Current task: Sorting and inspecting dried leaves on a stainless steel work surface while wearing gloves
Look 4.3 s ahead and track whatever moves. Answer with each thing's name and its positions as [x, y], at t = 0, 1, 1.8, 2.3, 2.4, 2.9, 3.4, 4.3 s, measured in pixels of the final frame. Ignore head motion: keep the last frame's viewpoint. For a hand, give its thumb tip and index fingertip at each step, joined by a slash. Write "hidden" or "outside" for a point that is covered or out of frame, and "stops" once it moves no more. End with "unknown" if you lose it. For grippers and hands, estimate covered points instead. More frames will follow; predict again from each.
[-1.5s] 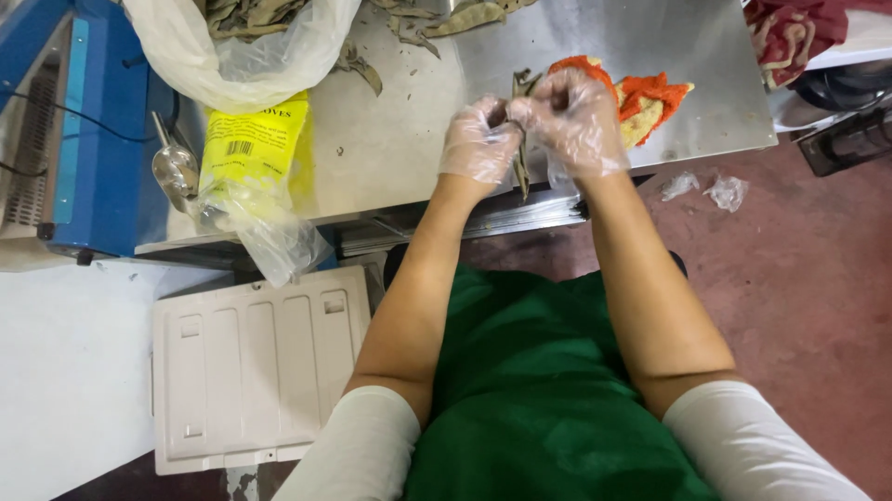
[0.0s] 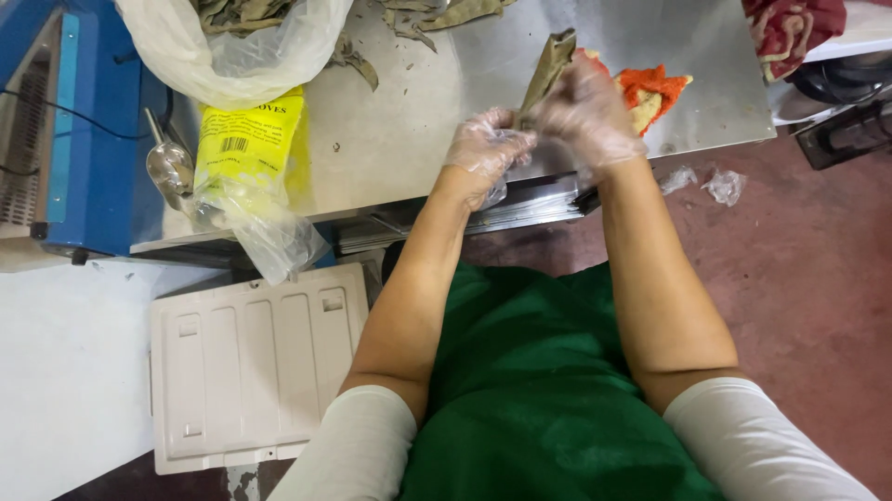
dried green-brown leaf: [545, 78] [559, 91] [545, 102] [534, 97] [535, 101] [541, 89] [555, 89] [553, 102]
left hand: [535, 145]/[534, 125] [519, 123]/[511, 129] [524, 133]/[522, 135] [530, 131]/[517, 126] [535, 133]/[518, 122] [509, 97]/[503, 120] [538, 137]/[534, 123] [534, 129]/[528, 128]
right hand: [540, 84]/[552, 76] [549, 111]/[537, 93] [541, 111]/[535, 106] [539, 86]/[533, 95] [552, 76]/[539, 96] [560, 58]/[556, 97] [546, 71]/[555, 100] [536, 90]/[536, 85]

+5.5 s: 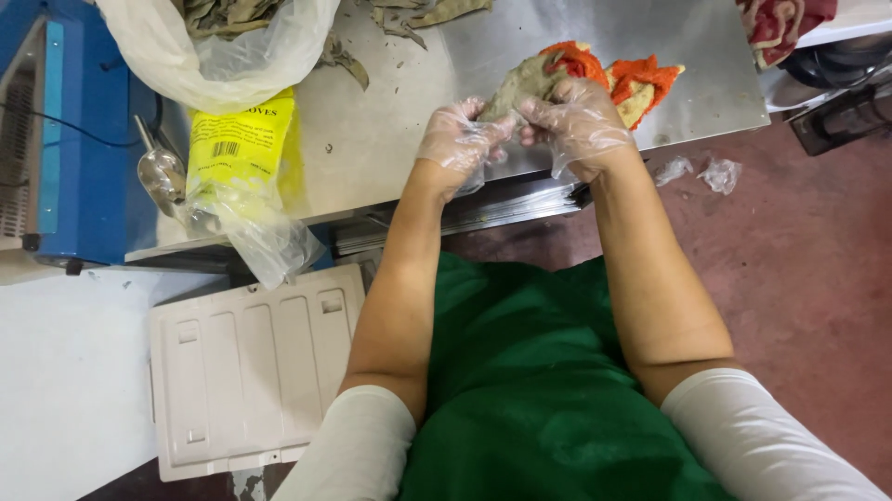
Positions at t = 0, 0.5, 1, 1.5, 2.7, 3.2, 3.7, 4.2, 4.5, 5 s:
dried green-brown leaf: [519, 88] [480, 99] [484, 98] [486, 89] [480, 95] [481, 104] [464, 110] [462, 112] [463, 113] [487, 85]
orange and yellow cloth: [623, 81] [623, 81] [623, 81] [535, 72] [527, 107] [583, 75] [573, 82] [572, 74] [548, 93] [536, 97]
left hand: [514, 124]/[502, 109] [454, 108]/[456, 113] [477, 102]/[474, 116] [487, 108]/[470, 98] [491, 119]/[475, 98] [487, 128]/[472, 97] [456, 147]/[448, 141] [464, 167]/[459, 135] [461, 170]/[453, 144] [453, 177]/[443, 151]
right hand: [518, 106]/[528, 104] [494, 112]/[497, 112] [535, 64]/[531, 58] [540, 59]/[518, 41] [532, 101]/[515, 102] [516, 97]/[497, 76] [499, 105]/[480, 79] [517, 82]/[481, 68] [485, 129]/[445, 120] [478, 150]/[438, 134]

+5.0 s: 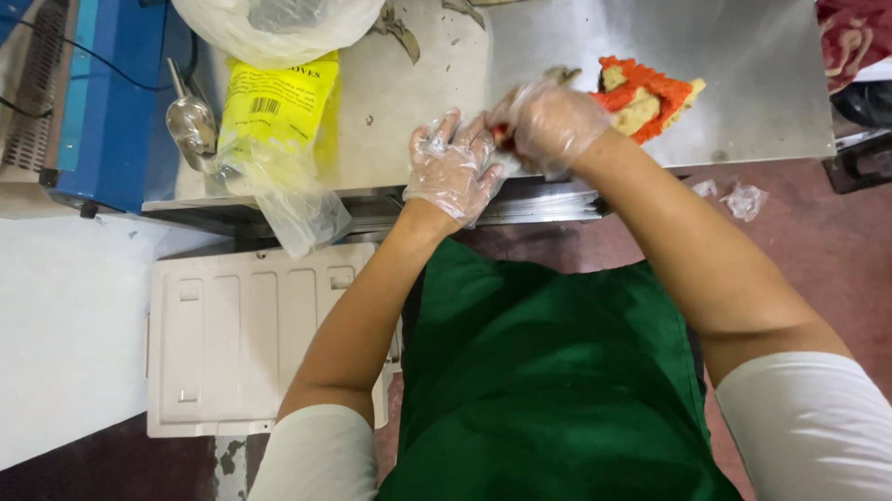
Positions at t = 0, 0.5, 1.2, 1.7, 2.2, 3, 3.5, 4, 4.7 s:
dried green-brown leaf: [546, 81] [545, 78] [543, 75] [546, 78] [504, 111] [555, 42] [550, 106] [545, 109] [555, 105]
orange and yellow cloth: [630, 100] [637, 101] [634, 103] [633, 104] [654, 98] [685, 99] [657, 111] [671, 104] [706, 106]
left hand: [497, 172]/[488, 143] [501, 172]/[492, 140] [503, 177]/[488, 143] [507, 178]/[483, 141] [498, 156]/[490, 137] [518, 74]/[516, 64] [510, 127]/[525, 105] [499, 135]/[521, 119] [499, 137]/[518, 117]
right hand: [529, 147]/[489, 125] [527, 124]/[524, 128] [513, 129]/[513, 132] [521, 144]/[502, 140] [550, 120]/[515, 116] [676, 75]/[667, 45] [653, 58]/[658, 42] [582, 108]/[570, 96] [593, 87]/[581, 76]

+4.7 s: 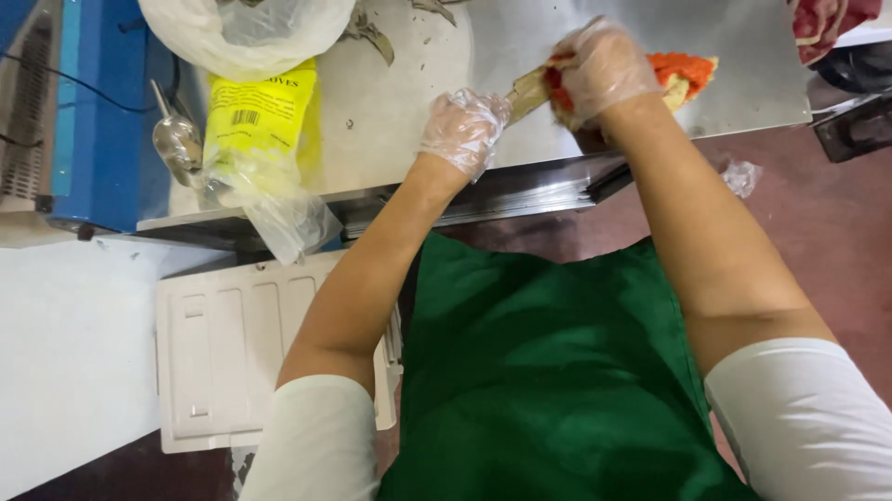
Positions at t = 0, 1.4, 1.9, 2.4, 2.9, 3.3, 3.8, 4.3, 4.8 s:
dried green-brown leaf: [525, 95] [516, 64] [494, 69] [450, 42] [509, 109] [501, 113] [508, 107] [522, 109] [513, 125]
orange and yellow cloth: [658, 81] [660, 82] [660, 82] [660, 82] [645, 68] [653, 87] [665, 75] [635, 69] [657, 86]
left hand: [474, 131]/[491, 110] [497, 96]/[492, 69] [480, 76]/[477, 67] [455, 25]/[460, 56] [519, 113]/[508, 126] [512, 136]/[504, 118] [504, 132]/[500, 120] [513, 116]/[519, 118] [514, 123]/[502, 124]
right hand: [560, 74]/[548, 64] [539, 49]/[543, 62] [518, 81]/[513, 61] [550, 70]/[558, 31] [588, 49]/[566, 23] [546, 114]/[518, 107] [554, 110]/[531, 110] [591, 86]/[550, 87] [564, 120]/[536, 110]

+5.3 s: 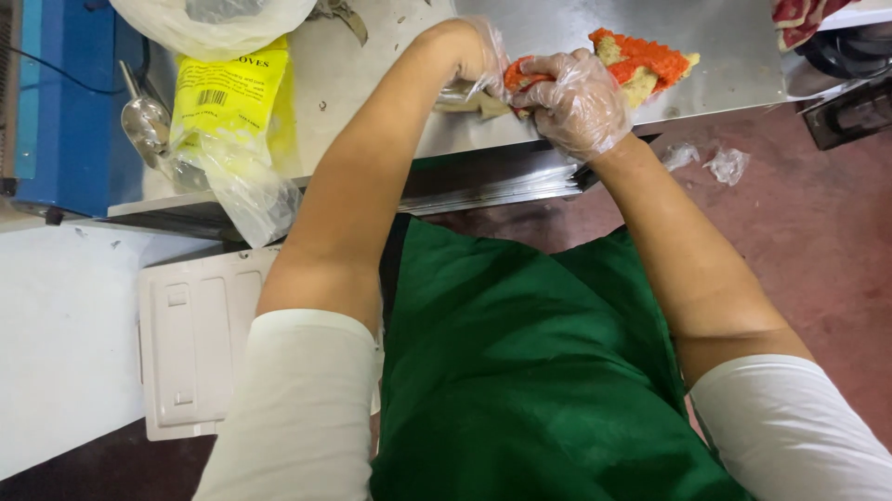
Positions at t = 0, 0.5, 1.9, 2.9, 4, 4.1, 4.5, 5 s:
dried green-brown leaf: [477, 102] [474, 101] [453, 101] [472, 101] [480, 118] [484, 119] [502, 97] [506, 95]
orange and yellow cloth: [630, 67] [627, 63] [565, 62] [584, 71] [687, 74] [689, 74] [675, 80] [641, 66]
left hand: [497, 98]/[494, 79] [472, 100]/[461, 90] [474, 151]/[479, 122] [472, 149]/[483, 105] [516, 81]/[541, 67] [524, 90]/[537, 79] [438, 99]/[449, 62] [440, 97]/[443, 79]
right hand: [544, 106]/[514, 95] [542, 101]/[514, 97] [480, 100]/[451, 98] [501, 103]/[503, 96] [589, 57]/[559, 31] [592, 56]/[560, 29] [566, 51]/[518, 25] [527, 69]/[494, 83]

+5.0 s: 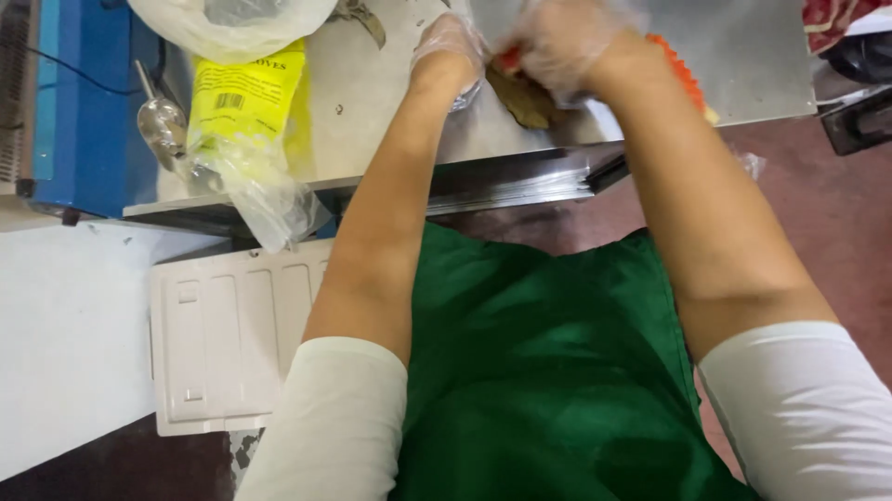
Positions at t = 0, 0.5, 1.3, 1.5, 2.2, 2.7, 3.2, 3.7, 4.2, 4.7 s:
dried green-brown leaf: [519, 93] [517, 95] [512, 95] outside [525, 52] [504, 102] [501, 99] [494, 95] hidden hidden
orange and yellow cloth: [672, 72] [552, 77] [682, 90] [669, 85] [658, 82] [661, 82] [651, 85] [662, 85] [626, 75] [627, 75]
left hand: [451, 95]/[454, 77] [449, 94]/[451, 75] [439, 102]/[454, 73] [472, 10]/[464, 13] [467, 63]/[465, 60] [488, 98]/[488, 106] [479, 121]/[490, 96] [470, 113]/[474, 81] [470, 102]/[461, 69] [465, 98]/[452, 60]
right hand: [543, 69]/[508, 82] [568, 83]/[534, 83] [564, 121]/[545, 120] [648, 85]/[624, 73] [632, 73]/[621, 52] [533, 90]/[505, 77] [535, 88]/[512, 84] [534, 111]/[513, 102] [490, 91]/[473, 85] [462, 83]/[473, 90]

